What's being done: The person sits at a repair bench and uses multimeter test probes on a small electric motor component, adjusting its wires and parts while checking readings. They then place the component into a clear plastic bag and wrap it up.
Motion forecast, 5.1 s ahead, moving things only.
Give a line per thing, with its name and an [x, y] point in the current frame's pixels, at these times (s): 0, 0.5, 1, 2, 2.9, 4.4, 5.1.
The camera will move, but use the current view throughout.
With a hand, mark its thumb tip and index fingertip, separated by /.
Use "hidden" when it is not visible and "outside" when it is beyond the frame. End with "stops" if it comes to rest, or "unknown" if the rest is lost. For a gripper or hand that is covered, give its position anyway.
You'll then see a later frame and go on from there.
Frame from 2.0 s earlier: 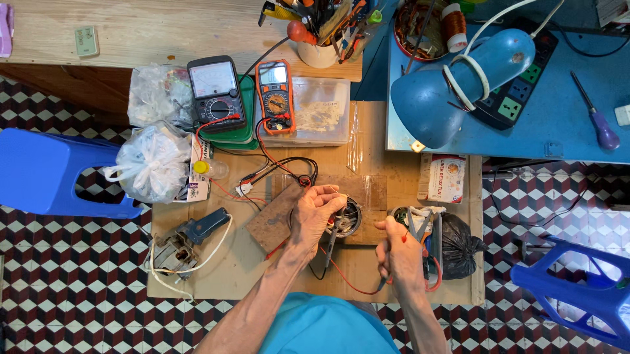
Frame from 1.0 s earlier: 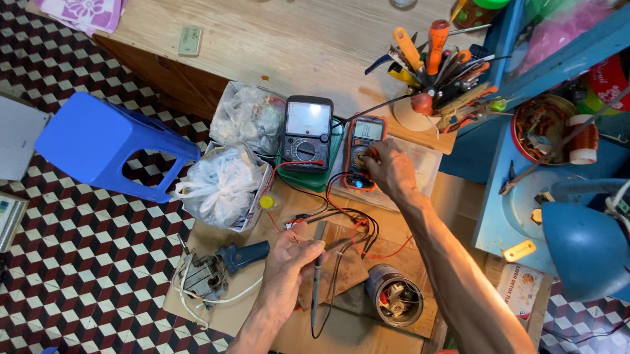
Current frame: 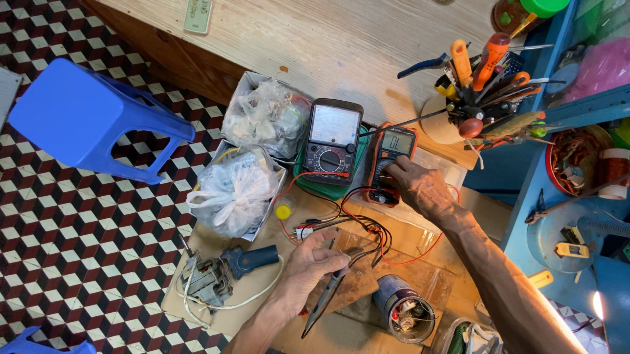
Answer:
grey test probe with black lead: [325, 297] [325, 303] [303, 297] hidden hidden hidden hidden
grey test probe with red lead: [352, 253] [352, 253] [358, 257] [381, 323] hidden [356, 257] [356, 257]
left hand: [342, 260]/[336, 236] [345, 268]/[336, 244] [339, 258]/[330, 230] [373, 313]/[378, 281] [375, 314]/[379, 281] [342, 272]/[335, 240] [348, 273]/[341, 240]
right hand: [390, 182]/[388, 172] [389, 180]/[388, 170] [390, 258]/[383, 246] [395, 327]/[384, 302] [393, 315]/[380, 301] [383, 174]/[392, 172] [382, 172]/[392, 179]

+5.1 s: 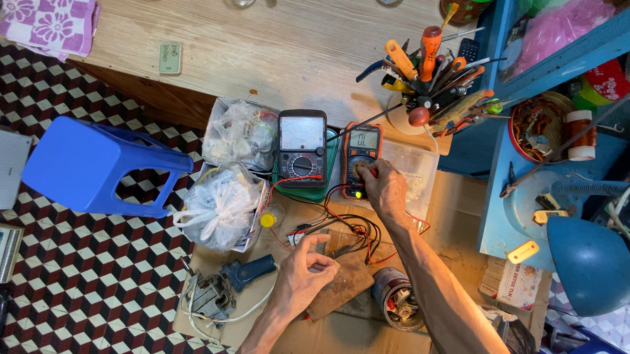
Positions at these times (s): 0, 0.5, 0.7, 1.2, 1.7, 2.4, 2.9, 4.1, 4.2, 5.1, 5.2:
left hand: [334, 268]/[326, 238] [331, 264]/[321, 232] [335, 269]/[325, 237] [348, 286]/[338, 253] [352, 297]/[345, 264] [361, 301]/[356, 267] [356, 298]/[350, 264] [365, 295]/[361, 263] [365, 293]/[361, 262] [361, 281]/[362, 252] [359, 280]/[359, 252]
right hand: [359, 168]/[370, 174] [362, 259]/[350, 247] [348, 277]/[340, 257] [357, 288]/[348, 277] [366, 294]/[356, 281] [375, 300]/[363, 286] [371, 297]/[359, 286] [380, 291]/[367, 279] [381, 292]/[368, 279] [374, 279]/[363, 274] [372, 275]/[362, 269]

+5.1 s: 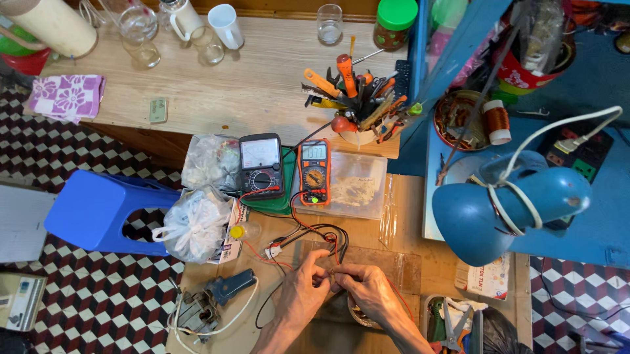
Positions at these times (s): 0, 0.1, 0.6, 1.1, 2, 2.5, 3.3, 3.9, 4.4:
left hand: [327, 280]/[325, 252] [326, 279]/[323, 252] [320, 271]/[316, 247] [309, 269]/[305, 246] [302, 268]/[300, 243] [303, 270]/[301, 244] stops
right hand: [341, 278]/[333, 275] [336, 273]/[330, 270] [330, 268]/[324, 270] [321, 268]/[318, 266] [317, 266]/[315, 265] [318, 266]/[317, 265] stops

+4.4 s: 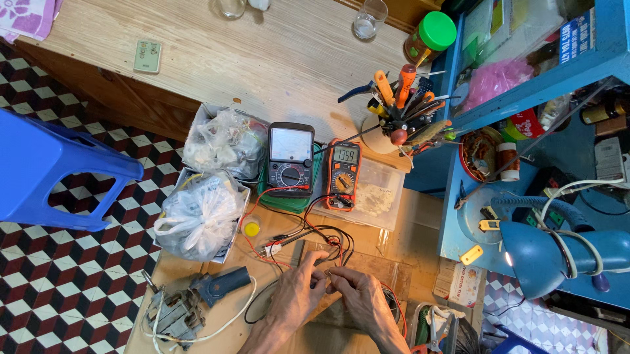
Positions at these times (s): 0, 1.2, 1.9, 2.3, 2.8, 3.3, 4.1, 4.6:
grey test probe with black lead: hidden hidden hidden hidden hidden [359, 346] [344, 324] [344, 324]
left hand: [324, 280]/[322, 254] [323, 281]/[320, 255] [325, 282]/[323, 255] [326, 286]/[327, 259] [345, 296]/[343, 268] [375, 297]/[366, 274] [375, 284]/[367, 269] [412, 278]/[408, 279]
right hand: [336, 278]/[330, 274] [336, 280]/[328, 276] [338, 279]/[332, 276] [340, 284]/[334, 278] [360, 288]/[352, 290] [403, 301]/[388, 301] [428, 307]/[418, 304] [430, 302]/[421, 301]

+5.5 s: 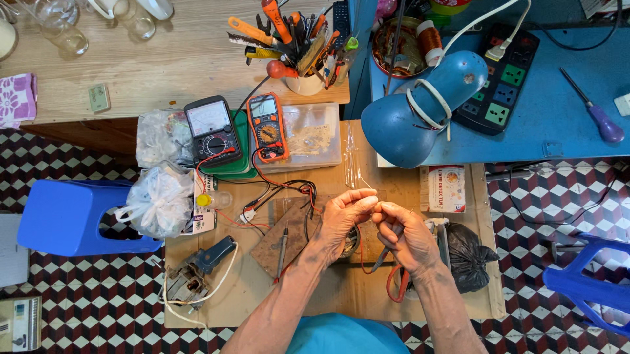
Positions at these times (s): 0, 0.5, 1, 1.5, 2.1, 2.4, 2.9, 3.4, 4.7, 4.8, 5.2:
left hand: [370, 200]/[373, 194] [369, 199]/[371, 193] [369, 198]/[370, 195] [362, 197]/[364, 194] [349, 196]/[352, 194] [345, 196]/[349, 194] [358, 205]/[360, 200] stops
right hand: [391, 204]/[381, 213] [390, 203]/[378, 213] [387, 205]/[376, 211] [382, 206]/[371, 213] [386, 206]/[368, 207] [380, 208]/[367, 208] [376, 208]/[368, 210] [378, 205]/[371, 207] stops

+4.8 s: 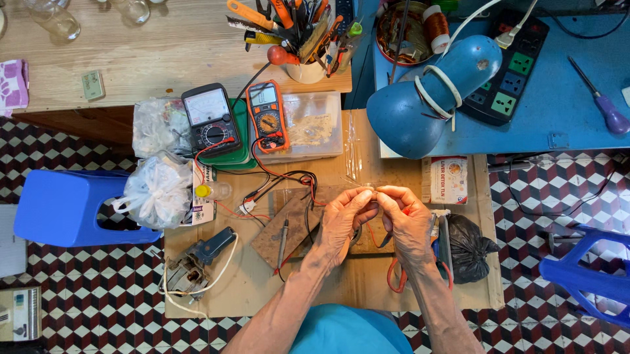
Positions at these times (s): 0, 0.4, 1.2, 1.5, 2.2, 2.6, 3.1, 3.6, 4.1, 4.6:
tiny electrical component with thin wire leads: [373, 189] [371, 188] [369, 191] [369, 188] [372, 190] [388, 181] [397, 167] [388, 165] [379, 182] [374, 184]
left hand: [364, 194]/[371, 191] [362, 194]/[369, 191] [361, 196]/[367, 197] [363, 193]/[368, 195] [362, 190]/[366, 189] [375, 184]/[380, 181] [384, 168]/[390, 164] [374, 167]/[377, 162] [372, 183]/[377, 183] [362, 184]/[367, 182]
right hand: [383, 197]/[380, 191] [384, 194]/[377, 192] [379, 200]/[373, 200] [381, 195]/[374, 197] [389, 194]/[380, 192] [401, 184]/[395, 176] [413, 170]/[407, 163] [411, 172]/[406, 155] [389, 187]/[383, 182] [384, 188]/[378, 184]

